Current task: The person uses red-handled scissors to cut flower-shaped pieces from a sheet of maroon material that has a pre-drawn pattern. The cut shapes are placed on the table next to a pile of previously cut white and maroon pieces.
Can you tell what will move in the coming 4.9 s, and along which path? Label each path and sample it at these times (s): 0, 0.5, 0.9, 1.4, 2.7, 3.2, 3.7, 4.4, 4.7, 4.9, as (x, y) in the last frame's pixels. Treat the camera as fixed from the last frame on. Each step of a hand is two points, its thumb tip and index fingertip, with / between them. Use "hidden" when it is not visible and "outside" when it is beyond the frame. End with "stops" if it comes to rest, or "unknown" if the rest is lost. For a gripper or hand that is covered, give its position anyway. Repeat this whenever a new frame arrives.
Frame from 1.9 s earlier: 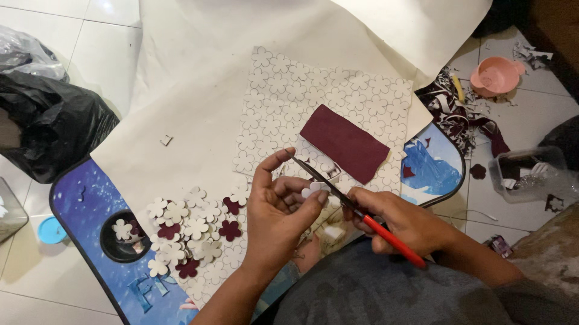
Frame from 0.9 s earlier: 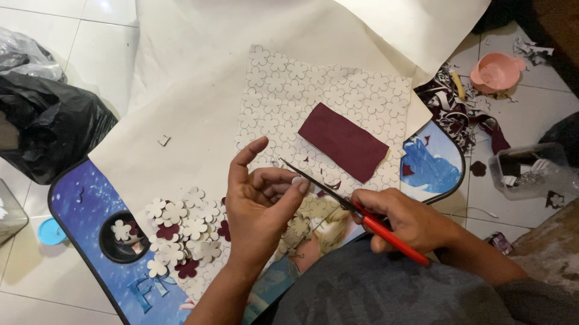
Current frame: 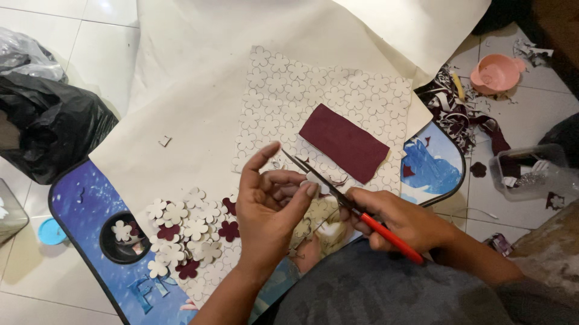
red-handled scissors: (353, 207) (352, 205) (353, 205) (354, 205) (355, 208) (355, 209) (361, 194) (372, 152) stops
maroon and white flower cutout: (313, 185) (320, 186) (324, 188) (331, 188) (328, 194) (323, 195) (313, 195) (202, 184) stops
left hand: (309, 186)/(277, 146) (319, 193)/(292, 152) (318, 192)/(293, 154) (328, 197)/(303, 158) (319, 197)/(273, 142) (313, 194)/(269, 140) (301, 189)/(268, 139) (344, 214)/(328, 161) (350, 211)/(336, 160) (346, 201)/(338, 161)
right hand: (374, 239)/(343, 219) (380, 234)/(345, 223) (387, 237)/(350, 222) (383, 241)/(355, 222) (382, 245)/(354, 221) (382, 246)/(358, 222) (375, 227)/(364, 215) (408, 166)/(366, 186) (392, 171)/(368, 185) (391, 173)/(367, 183)

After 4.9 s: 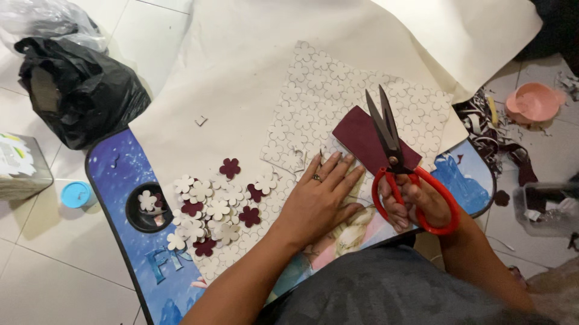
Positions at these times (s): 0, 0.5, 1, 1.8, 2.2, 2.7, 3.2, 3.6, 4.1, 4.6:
red-handled scissors: (394, 162) (388, 162) (380, 169) (403, 206) (409, 185) (420, 187) (397, 220) (393, 218) (382, 219) (380, 218)
maroon rectangle with patterned back: (373, 143) (373, 143) (373, 143) (373, 143) (358, 164) (299, 123) (338, 142) (355, 161) (350, 152) (349, 154)
large flower-patterned sheet: (355, 127) (355, 127) (355, 127) (335, 154) (340, 156) stops
left hand: (361, 208)/(360, 167) (346, 202)/(359, 189) (335, 191)/(353, 177) (340, 237)/(322, 211) (320, 176)/(343, 151) (287, 140)/(294, 138) (301, 171)/(301, 136) (321, 194)/(296, 122) (323, 180)/(318, 155) (329, 182)/(317, 150)
right hand: (413, 187)/(386, 194) (403, 188)/(380, 196) (391, 197)/(370, 202) (416, 240)/(387, 223) (434, 213)/(394, 204) (455, 216)/(396, 201) (436, 255)/(373, 220) (410, 254)/(374, 220) (400, 262)/(369, 223) (403, 257)/(372, 233)

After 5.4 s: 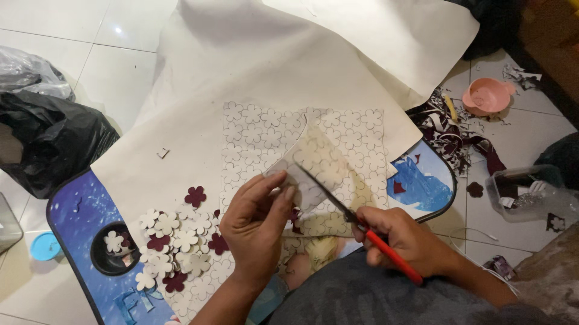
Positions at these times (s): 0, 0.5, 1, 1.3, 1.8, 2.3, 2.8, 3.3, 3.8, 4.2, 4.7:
maroon rectangle with patterned back: (309, 167) (330, 167) (328, 164) (318, 161) (297, 173) stops
small flower-patterned strip: hidden hidden hidden hidden (311, 195) (320, 201) (318, 202) (314, 204) (312, 202) (310, 200) (318, 207)
left hand: (288, 192)/(283, 174) (311, 207)/(306, 188) (309, 207)/(303, 185) (308, 205)/(301, 183) (306, 208)/(310, 192) (315, 215)/(324, 199) (314, 214)/(322, 199) (304, 211)/(313, 204) (294, 209)/(302, 200) (290, 204)/(295, 196) (309, 210)/(298, 190)
right hand: (372, 258)/(362, 239) (376, 245)/(342, 229) (378, 247)/(355, 236) (371, 248)/(357, 235) (375, 247)/(352, 229) (375, 251)/(347, 227) (372, 254)/(350, 227) (377, 259)/(363, 236) (375, 263)/(362, 237) (369, 266)/(364, 238) (378, 262)/(354, 231)

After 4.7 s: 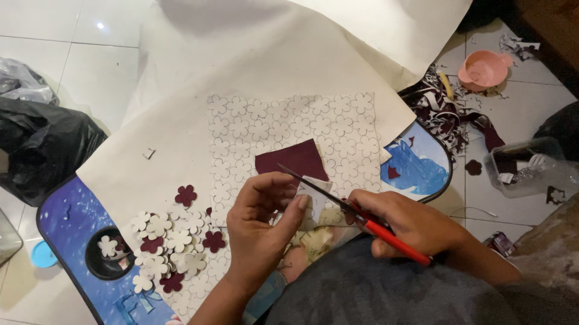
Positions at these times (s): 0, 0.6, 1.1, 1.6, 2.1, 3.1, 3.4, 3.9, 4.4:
red-handled scissors: (356, 214) (352, 218) (350, 215) (349, 215) (350, 214) (351, 215) (351, 216) (351, 217) (368, 165)
small flower-patterned strip: (312, 198) (332, 208) (338, 203) (335, 200) (337, 210) (311, 204) (307, 205) (303, 203) (327, 210)
left hand: (303, 201)/(291, 182) (323, 207)/(315, 196) (324, 206)/(316, 207) (321, 200)/(319, 195) (324, 205)/(314, 190) (306, 200)/(292, 179) (302, 199)/(289, 179) (297, 198)/(287, 181) (322, 205)/(319, 184)
right hand: (375, 250)/(352, 218) (372, 248)/(337, 220) (374, 247)/(336, 228) (368, 246)/(342, 232) (374, 247)/(331, 219) (376, 249)/(355, 233) (377, 248)/(361, 234) (375, 250)/(364, 233) (337, 209)/(344, 188)

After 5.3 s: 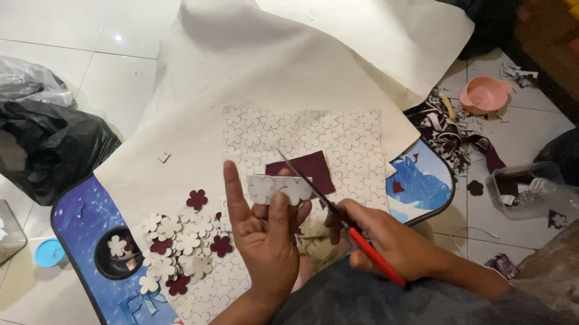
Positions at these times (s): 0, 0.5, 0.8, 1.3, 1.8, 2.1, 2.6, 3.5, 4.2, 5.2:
red-handled scissors: (343, 219) (333, 216) (335, 214) (332, 213) (331, 212) (330, 211) (332, 211) (339, 220) (337, 224) (341, 212)
small flower-patterned strip: (279, 190) (280, 187) (281, 188) (283, 188) (284, 188) (287, 186) (292, 185) (290, 184) (282, 181) (307, 194)
left hand: (279, 202)/(232, 169) (289, 203)/(273, 173) (295, 208)/(274, 176) (295, 208)/(276, 177) (297, 207)/(278, 175) (297, 205)/(279, 173) (295, 204)/(279, 172) (297, 196)/(276, 162) (289, 197)/(267, 150) (309, 205)/(299, 181)
right hand: (355, 258)/(330, 227) (347, 252)/(322, 227) (351, 248)/(316, 220) (346, 251)/(321, 222) (349, 252)/(318, 222) (347, 250)/(314, 220) (351, 248)/(318, 224) (355, 251)/(341, 238) (354, 259)/(344, 240) (362, 244)/(327, 227)

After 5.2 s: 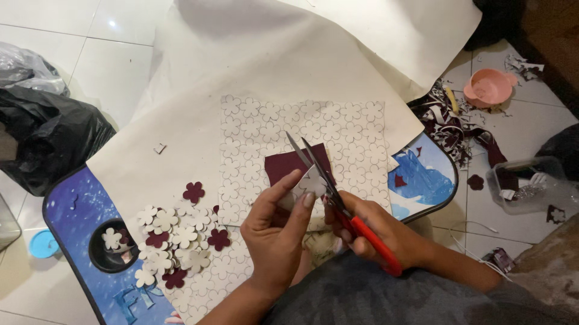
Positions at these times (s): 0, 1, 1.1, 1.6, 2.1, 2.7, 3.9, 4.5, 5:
red-handled scissors: (341, 207) (343, 210) (343, 208) (350, 208) (351, 207) (348, 209) (348, 218) stops
small flower-patterned strip: (307, 188) (309, 190) (310, 189) (315, 200) (311, 197) (292, 192) (291, 194) (288, 178) (294, 170)
left hand: (309, 199)/(299, 174) (315, 201)/(308, 179) (315, 200)/(306, 174) (327, 208)/(319, 183) (318, 206)/(309, 179) (295, 192)/(262, 146) (306, 201)/(227, 142) (294, 198)/(213, 145) (301, 195)/(228, 145)
right hand: (363, 239)/(326, 221) (359, 241)/(341, 226) (362, 241)/(339, 226) (374, 249)/(336, 217) (373, 239)/(341, 220) (372, 244)/(353, 231) (371, 251)/(343, 232) (374, 253)/(353, 238) (372, 253)/(347, 230)

